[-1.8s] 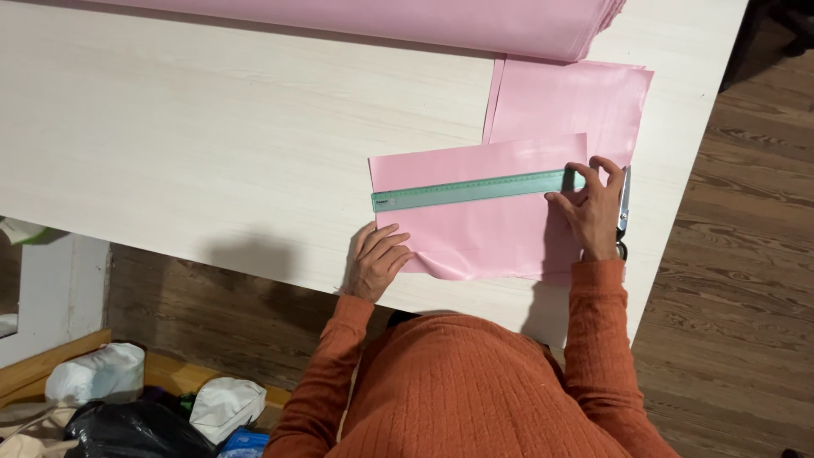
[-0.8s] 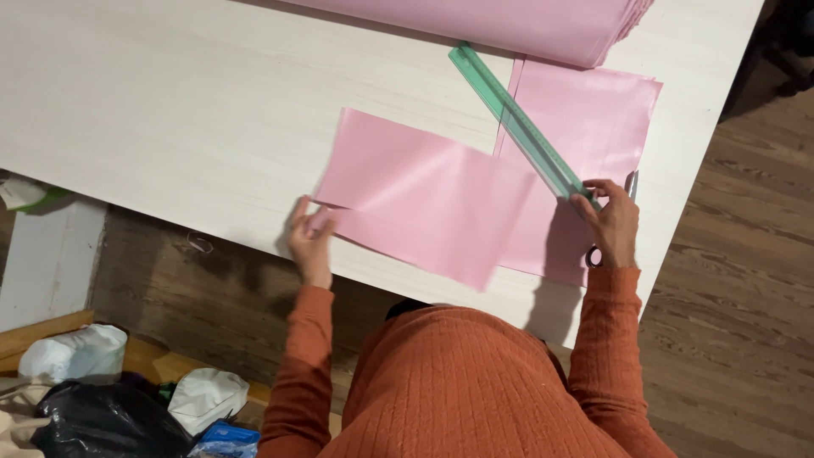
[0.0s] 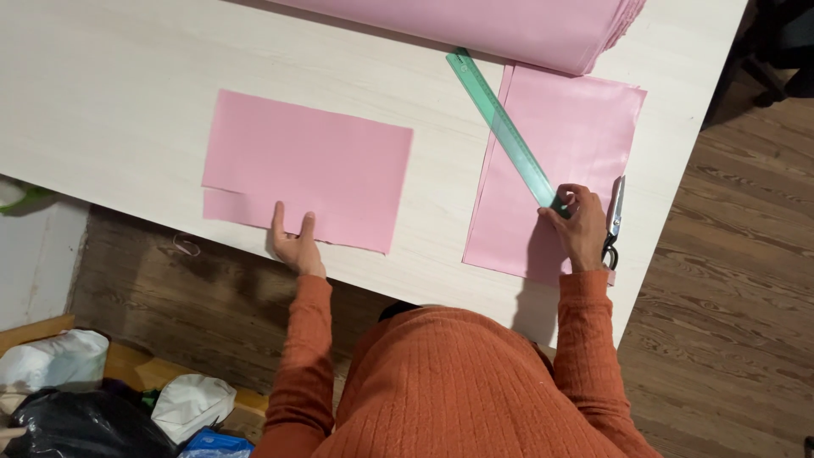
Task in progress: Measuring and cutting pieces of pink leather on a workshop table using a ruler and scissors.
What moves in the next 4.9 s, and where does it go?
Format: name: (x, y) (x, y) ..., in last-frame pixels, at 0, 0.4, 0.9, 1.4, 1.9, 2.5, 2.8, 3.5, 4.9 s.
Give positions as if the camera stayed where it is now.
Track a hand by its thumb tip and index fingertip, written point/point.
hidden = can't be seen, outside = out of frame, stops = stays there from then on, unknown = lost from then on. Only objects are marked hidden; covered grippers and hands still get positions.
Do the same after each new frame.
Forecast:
green transparent ruler: (505, 131) (525, 175) stops
pink leather piece: (307, 172) (296, 161) (298, 158) (304, 156) (306, 155) (306, 156) (305, 156) (306, 155) (313, 157)
stack of pink leather sheets: (555, 173) (555, 173) (555, 173) (557, 188) (552, 188) (549, 192) (547, 192) (539, 191) (533, 196)
left hand: (311, 218)/(274, 205) (304, 211)/(254, 200) (307, 208)/(261, 196) (316, 205)/(271, 191) stops
right hand: (535, 207)/(562, 189) (567, 217)/(577, 199) (574, 216)/(609, 199) (560, 219)/(597, 200) (552, 218)/(590, 200) (550, 220)/(588, 199) (549, 222)/(587, 200) (542, 222)/(581, 200) (529, 229)/(570, 208)

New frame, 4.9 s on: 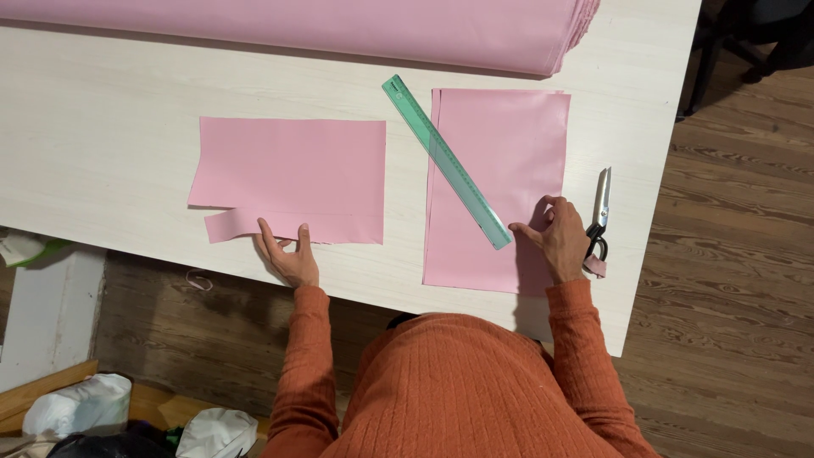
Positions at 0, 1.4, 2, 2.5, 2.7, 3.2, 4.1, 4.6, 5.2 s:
left hand: (305, 225)/(257, 218) (301, 227)/(257, 219) (302, 230)/(259, 219) (357, 231)/(343, 213) (429, 248)/(419, 211) (427, 233)/(425, 202) (427, 236)/(425, 204) (428, 238)/(430, 208) (430, 240)/(430, 209)
right hand: (511, 225)/(548, 200) (522, 216)/(567, 188) (522, 217)/(568, 186) (518, 222)/(560, 192) (517, 223)/(552, 202) (554, 203)/(565, 202) (548, 206)/(570, 183) (527, 206)/(552, 180) (527, 205)/(551, 179)

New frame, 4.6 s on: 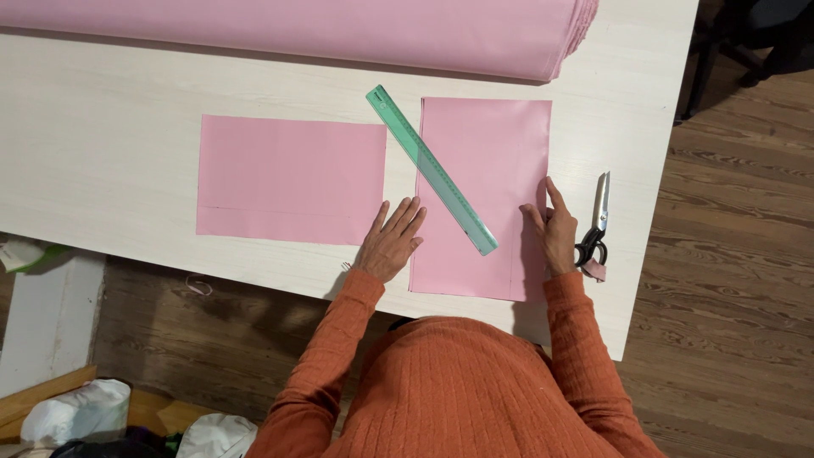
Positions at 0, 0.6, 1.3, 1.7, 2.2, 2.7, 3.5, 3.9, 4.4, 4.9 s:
pink leather piece: (291, 179) (291, 179) (291, 179) (299, 184) (289, 195) (305, 177) (265, 184) (260, 176) (283, 174) (349, 190)
left hand: (423, 239)/(425, 209) (425, 241)/(424, 210) (358, 208)/(340, 186) (250, 220)/(195, 208) (218, 237)/(208, 239) (275, 250)/(254, 248) (283, 254)/(248, 251) (306, 250)/(270, 239) (326, 255)/(289, 242) (399, 272)/(361, 248)

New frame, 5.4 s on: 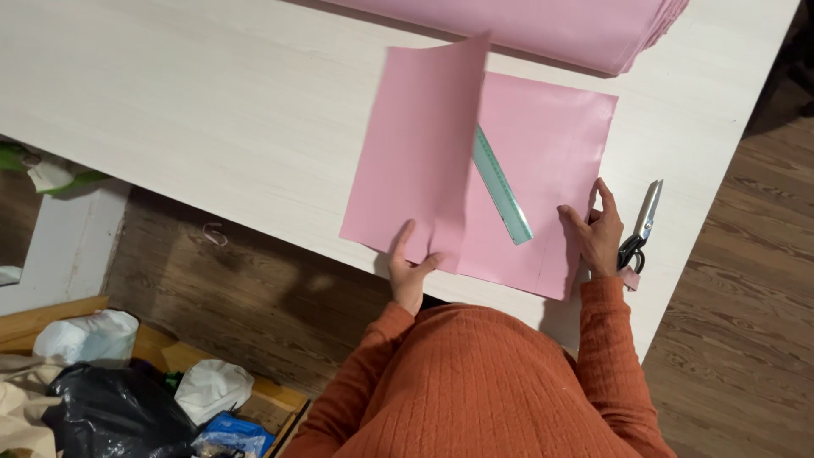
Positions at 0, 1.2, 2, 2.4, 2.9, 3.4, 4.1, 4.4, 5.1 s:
pink leather piece: (417, 153) (391, 155) (307, 151) (310, 120) (347, 127) (371, 135) (375, 144) (380, 145) (394, 149)
black-handled scissors: (640, 232) (640, 232) (649, 233) (639, 241) (525, 268) (359, 238) (358, 230) (355, 228) (365, 231)
left hand: (442, 256)/(408, 221) (408, 242)/(380, 219) (376, 225)/(340, 200) (364, 208)/(340, 177) (368, 200)/(371, 191) (373, 211)/(373, 202) (369, 249)/(373, 236) (374, 254)/(372, 242) (387, 311)/(398, 261)
right hand: (561, 206)/(599, 180) (560, 205)/(590, 182) (630, 251)/(660, 245) (635, 275)/(660, 260) (537, 283)/(520, 279) (387, 247)/(369, 268) (382, 242)/(369, 260) (391, 237)/(371, 258) (374, 252)/(378, 247)

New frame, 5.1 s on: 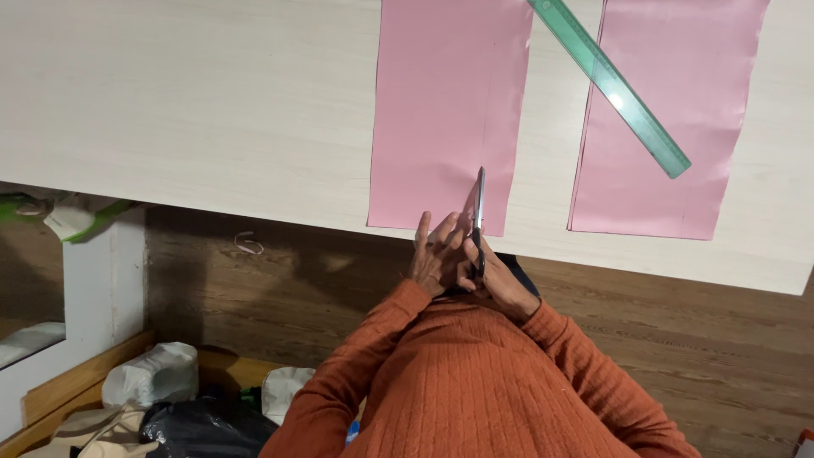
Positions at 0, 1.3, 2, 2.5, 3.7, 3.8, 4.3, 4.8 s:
black-handled scissors: (478, 221) (479, 213) (481, 201) (481, 184) (481, 147) (481, 144) (484, 125) (485, 106)
left hand: (479, 289)/(477, 234) (470, 270)/(475, 246) (477, 269)/(469, 252) (467, 267)/(461, 260) (467, 267)/(472, 245) stops
right hand: (468, 236)/(459, 226) (471, 224)/(455, 228) (472, 211)/(459, 218) (472, 196)/(462, 199) (469, 156)/(461, 160) (467, 154)/(461, 159) (470, 139)/(464, 147) (473, 113)/(467, 128)

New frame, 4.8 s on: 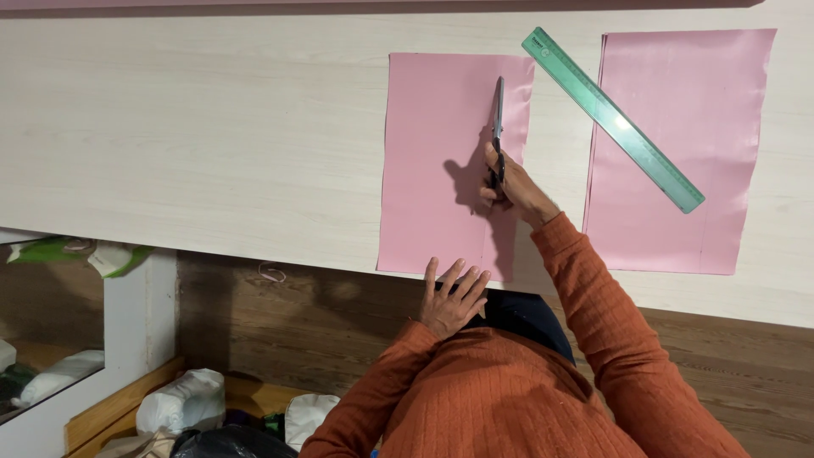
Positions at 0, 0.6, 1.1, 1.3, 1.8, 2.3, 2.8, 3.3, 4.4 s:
black-handled scissors: (497, 136) (502, 115) (508, 91) (513, 101) (643, 203) (692, 219) (700, 217) (691, 221) (691, 222)
narrow pink leather strip: hidden hidden hidden (506, 198) (514, 155) (472, 107) (247, 56) (269, 80) (269, 80)
left hand: (486, 295)/(489, 272) (487, 296)/(492, 273) (486, 296)/(490, 273) (492, 295)/(492, 269) (523, 225)/(525, 173) (449, 108)/(460, 93) (290, 126)/(270, 98) (325, 153)/(299, 131) (326, 151)/(299, 129)
right hand: (485, 144)/(480, 156) (488, 119)/(487, 143) (494, 90)/(497, 118) (502, 115)/(501, 135) (620, 220)/(616, 226) (668, 226)/(663, 235) (676, 220)/(668, 228) (674, 212)/(662, 227) (673, 211)/(665, 223)

